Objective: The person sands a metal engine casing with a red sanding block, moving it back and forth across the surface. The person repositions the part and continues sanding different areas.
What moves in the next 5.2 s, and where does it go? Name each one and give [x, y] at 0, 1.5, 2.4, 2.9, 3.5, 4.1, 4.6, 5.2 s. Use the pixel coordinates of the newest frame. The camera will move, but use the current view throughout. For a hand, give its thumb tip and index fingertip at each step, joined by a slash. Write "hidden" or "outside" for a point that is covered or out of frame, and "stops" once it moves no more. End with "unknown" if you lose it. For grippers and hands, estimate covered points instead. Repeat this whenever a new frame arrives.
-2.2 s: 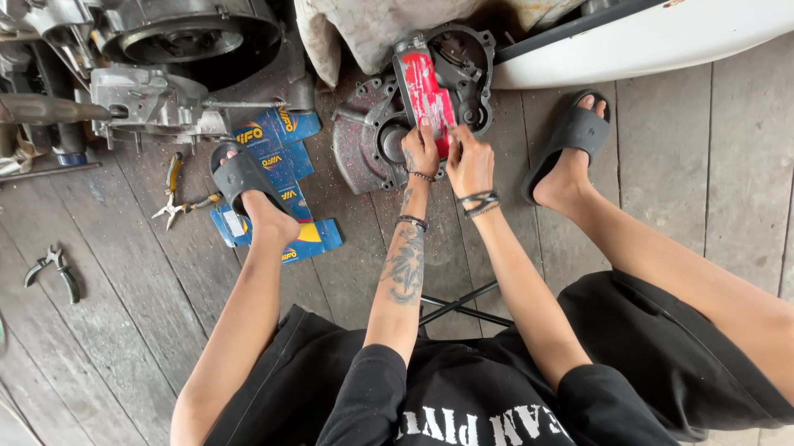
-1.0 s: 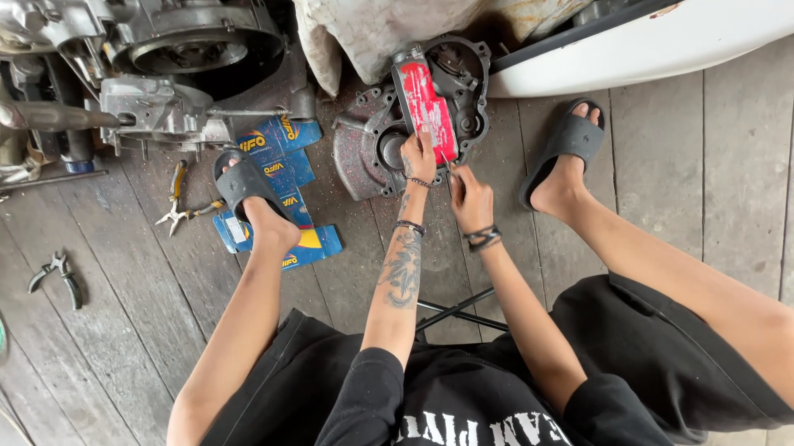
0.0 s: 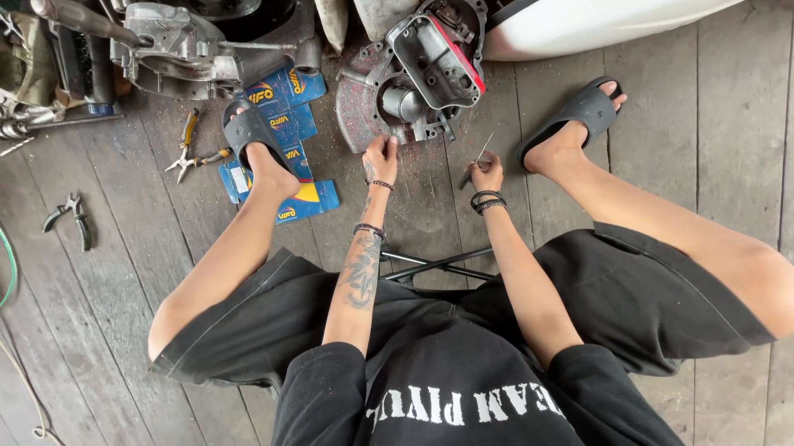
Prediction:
red-painted metal casing: [435, 62] [440, 81] [433, 81] [387, 74] [385, 94] [381, 98] [410, 88] [425, 84]
thin black-handled scraper: [474, 165] [487, 115] hidden hidden [439, 118] [442, 121] [453, 128] [464, 136]
silver domed metal piston: [399, 103] [399, 103] [399, 103] [413, 134] [519, 107] stops
left hand: [392, 136]/[396, 147] [447, 86]/[435, 79] [475, 80]/[446, 79] [381, 75]/[380, 64] [372, 103]/[386, 101] [370, 106]/[383, 111] [400, 96]/[410, 98] [432, 83]/[416, 77]
right hand: [473, 162]/[485, 152] [501, 110]/[493, 103] [462, 132]/[467, 126] [401, 135]/[417, 98] [501, 106]/[532, 101] [442, 132]/[452, 127] [491, 89]/[488, 96] [464, 137]/[469, 143]

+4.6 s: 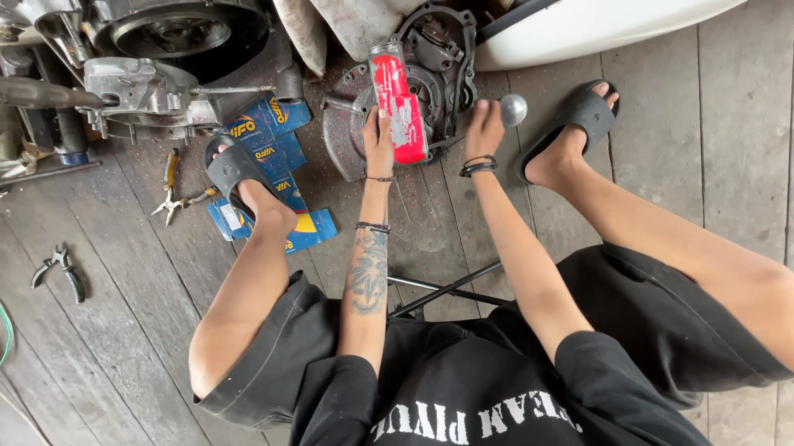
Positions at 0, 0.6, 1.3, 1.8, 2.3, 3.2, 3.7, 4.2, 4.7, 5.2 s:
red-painted metal casing: [397, 104] [412, 97] [405, 92] [416, 87] [415, 92] [408, 98] [412, 100] [405, 101] [408, 95] [407, 81]
thin black-handled scraper: [447, 142] [458, 145] [436, 154] [442, 144] [449, 132] [430, 150] [433, 150] [425, 146] [431, 149] [446, 147]
left hand: [387, 116]/[398, 115] [420, 97]/[402, 89] [404, 93]/[398, 89] [419, 86]/[417, 80] [410, 91]/[401, 74] [403, 105]/[392, 99] [415, 103]/[416, 107] [405, 106]/[403, 110] [422, 103]/[416, 114] [427, 79]/[419, 97]
right hand: [484, 98]/[481, 103] [457, 143]/[463, 149] [434, 150]/[440, 145] [512, 89]/[506, 78] [448, 115]/[443, 101] [440, 149]/[434, 139] [445, 141]/[435, 134] [438, 146]/[428, 136] [441, 152]/[435, 137] [440, 148]/[432, 120]

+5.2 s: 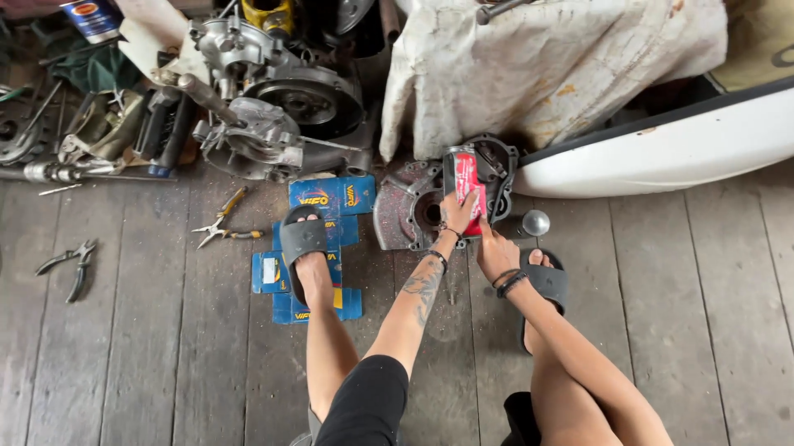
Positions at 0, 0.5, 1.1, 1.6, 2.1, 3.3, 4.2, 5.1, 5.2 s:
red-painted metal casing: [463, 188] [448, 200] [438, 203] [449, 202] [444, 206] [488, 216] stops
thin black-handled scraper: [498, 235] [514, 234] [484, 232] [473, 228] [456, 237] [500, 237] [502, 241] [508, 237] [508, 236]
left hand: [480, 190]/[469, 203] [456, 204]/[442, 212] [446, 212]/[438, 223] [455, 207]/[448, 223] [444, 211]/[439, 225] [481, 195]/[471, 211] [468, 201]/[472, 197] [467, 203]/[468, 206] [467, 209]/[462, 200]
right hand: [485, 242]/[481, 218] [515, 240]/[512, 222] [484, 238]/[482, 223] [472, 232]/[471, 218] [462, 240]/[455, 229] [501, 242]/[498, 232] [503, 244]/[498, 236] [513, 242]/[504, 231] [507, 237]/[504, 231]

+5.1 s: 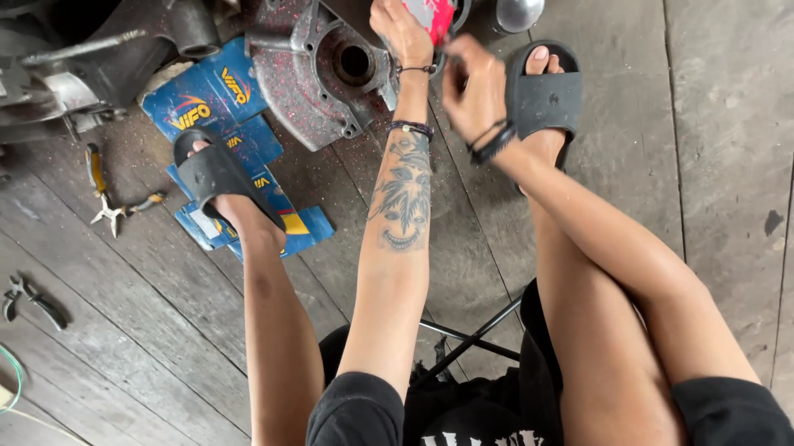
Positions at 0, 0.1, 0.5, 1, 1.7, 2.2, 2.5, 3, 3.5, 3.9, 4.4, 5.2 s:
red-painted metal casing: [424, 15] [419, 16] [403, 10] [380, 2] outside [380, 2] outside outside outside stops
thin black-handled scraper: [450, 64] [450, 60] [444, 70] [446, 50] [445, 56] [449, 49] [448, 43] [452, 43] [444, 48] [446, 35] [444, 45] [453, 37]
left hand: [384, 0]/[389, 1] [388, 10]/outside outside/[388, 9] outside/[388, 13] outside/[386, 20] outside/[386, 24] outside/[386, 19] outside/[388, 9] [386, 0]/[397, 15] outside/[391, 18] stops
right hand: [460, 68]/[440, 56] [450, 63]/[441, 55] [450, 74]/[434, 65] [452, 53]/[437, 48] [449, 59]/[434, 50] [452, 52]/[443, 48] [452, 45]/[437, 38] [452, 41]/[442, 35] [449, 47]/[433, 40] [448, 39]/[434, 33] [448, 50]/[433, 40] [454, 41]/[443, 38]

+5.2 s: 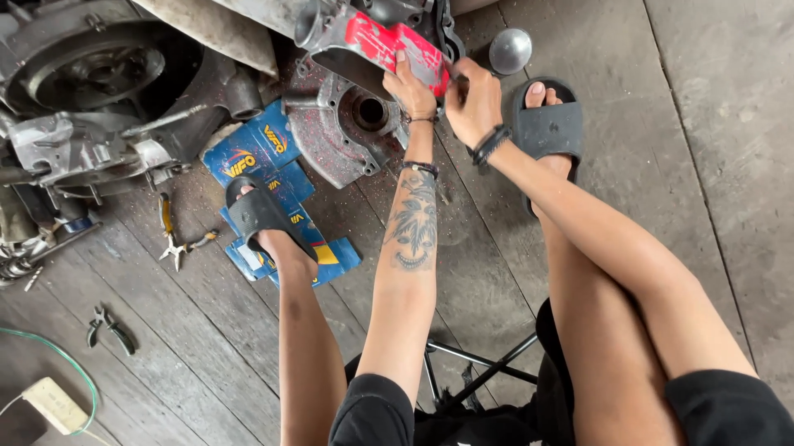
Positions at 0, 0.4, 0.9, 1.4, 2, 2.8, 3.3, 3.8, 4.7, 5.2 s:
thin black-handled scraper: [457, 82] [449, 85] [450, 81] [451, 85] [450, 91] [447, 95] [449, 88] [447, 85] [450, 79] [449, 75]

